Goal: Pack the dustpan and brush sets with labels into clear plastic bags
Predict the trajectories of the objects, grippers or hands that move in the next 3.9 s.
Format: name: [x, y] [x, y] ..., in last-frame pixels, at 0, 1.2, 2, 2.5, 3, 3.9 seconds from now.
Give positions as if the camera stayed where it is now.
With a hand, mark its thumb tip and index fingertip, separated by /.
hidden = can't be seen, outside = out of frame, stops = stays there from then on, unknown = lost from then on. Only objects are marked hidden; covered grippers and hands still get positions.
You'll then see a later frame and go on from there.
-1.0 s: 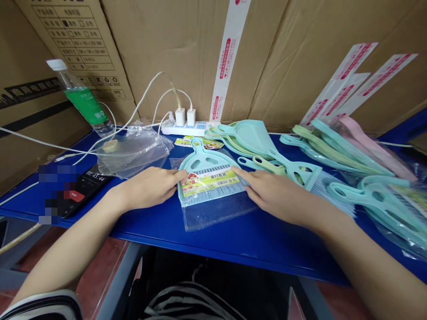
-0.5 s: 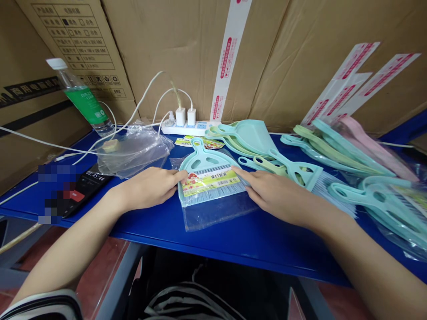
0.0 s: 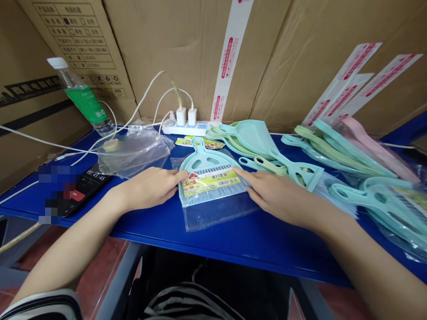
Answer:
left hand: [177, 185]/[180, 187] [177, 183]/[181, 187] [177, 183]/[179, 186] [177, 183]/[179, 186] [173, 179]/[177, 183] [181, 200]/[182, 199]
right hand: [247, 184]/[230, 170] [249, 183]/[230, 175] [248, 193]/[243, 206] [250, 192]/[251, 198] [242, 191]/[244, 191] [242, 194]/[254, 196]

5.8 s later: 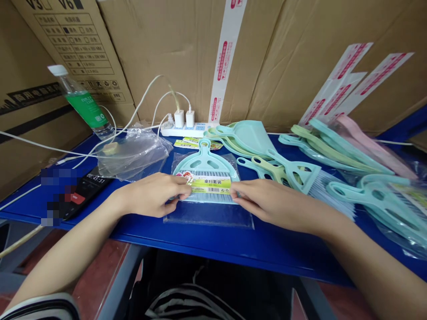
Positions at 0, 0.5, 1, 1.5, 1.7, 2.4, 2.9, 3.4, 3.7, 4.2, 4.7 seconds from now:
right hand: [234, 197]/[243, 208] [235, 201]/[242, 209] [234, 201]/[240, 209] [235, 202]/[236, 209] [235, 203]/[231, 207] stops

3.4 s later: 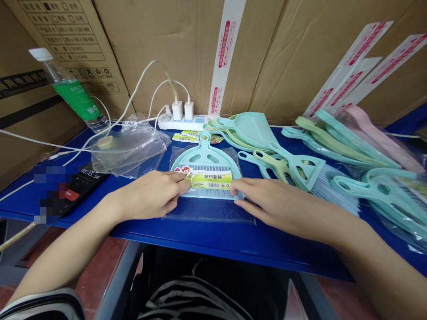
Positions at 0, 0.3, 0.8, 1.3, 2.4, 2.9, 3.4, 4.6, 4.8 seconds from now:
left hand: [174, 195]/[177, 201] [174, 195]/[177, 200] [175, 195]/[177, 201] [175, 195]/[177, 200] [174, 195]/[177, 199] [175, 195]/[177, 199] [189, 203]/[183, 201] [188, 191]/[194, 184] [189, 193]/[198, 179]
right hand: [236, 199]/[232, 202] [235, 199]/[231, 202] [236, 198]/[231, 202] [236, 198]/[232, 202] [237, 199]/[233, 201] [239, 198]/[234, 203] [239, 190]/[229, 188] [236, 189]/[221, 178] [236, 188]/[224, 183]

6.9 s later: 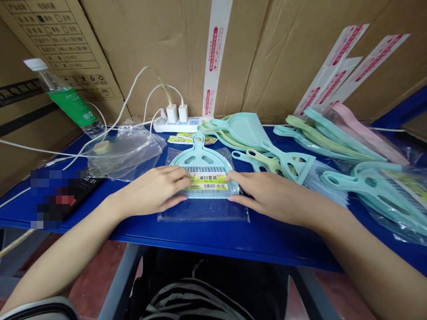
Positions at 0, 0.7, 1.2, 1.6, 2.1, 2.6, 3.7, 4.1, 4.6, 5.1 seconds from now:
left hand: [186, 196]/[189, 191] [185, 196]/[188, 191] [184, 196]/[187, 191] [183, 196]/[187, 192] [183, 196]/[187, 192] [183, 198]/[187, 192] [182, 198]/[188, 192] [183, 195]/[185, 193] [181, 196]/[186, 192] [183, 195]/[184, 198]
right hand: [229, 195]/[229, 191] [230, 194]/[228, 188] [230, 194]/[225, 187] [229, 193]/[224, 184] [229, 194]/[224, 183] [231, 195]/[224, 183] [231, 196]/[224, 184] [229, 194]/[226, 189] [232, 196]/[231, 194] [236, 196]/[231, 196]

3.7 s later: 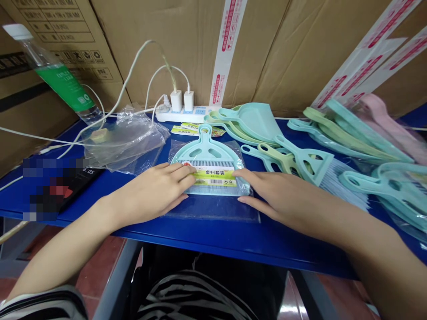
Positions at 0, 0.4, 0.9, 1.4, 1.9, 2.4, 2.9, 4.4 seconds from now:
left hand: [186, 193]/[192, 187] [187, 190]/[189, 188] [184, 191]/[190, 187] [186, 191]/[188, 194] [182, 219]/[187, 205] [178, 191]/[176, 199] [182, 167]/[178, 170] [179, 179]/[189, 179]
right hand: [239, 193]/[231, 180] [237, 192]/[233, 185] [240, 194]/[239, 191] [246, 194]/[239, 194] [244, 221]/[241, 205] [238, 187]/[243, 204] [240, 179]/[240, 182] [244, 188]/[227, 191]

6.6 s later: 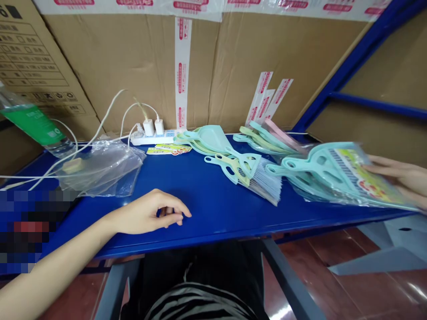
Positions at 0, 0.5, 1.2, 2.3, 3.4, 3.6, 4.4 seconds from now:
teal dustpan: [212, 138] [212, 138] [212, 138] [218, 137] [190, 197] [189, 206] [184, 202]
teal hand brush: [252, 166] [252, 166] [253, 165] [258, 171] [221, 179] [203, 185] [182, 193]
left hand: [185, 218]/[191, 222] [183, 217]/[189, 221] [179, 198]/[181, 205] [210, 149]/[210, 151] [170, 211]/[178, 213] [160, 206]/[166, 204] [148, 180]/[155, 186]

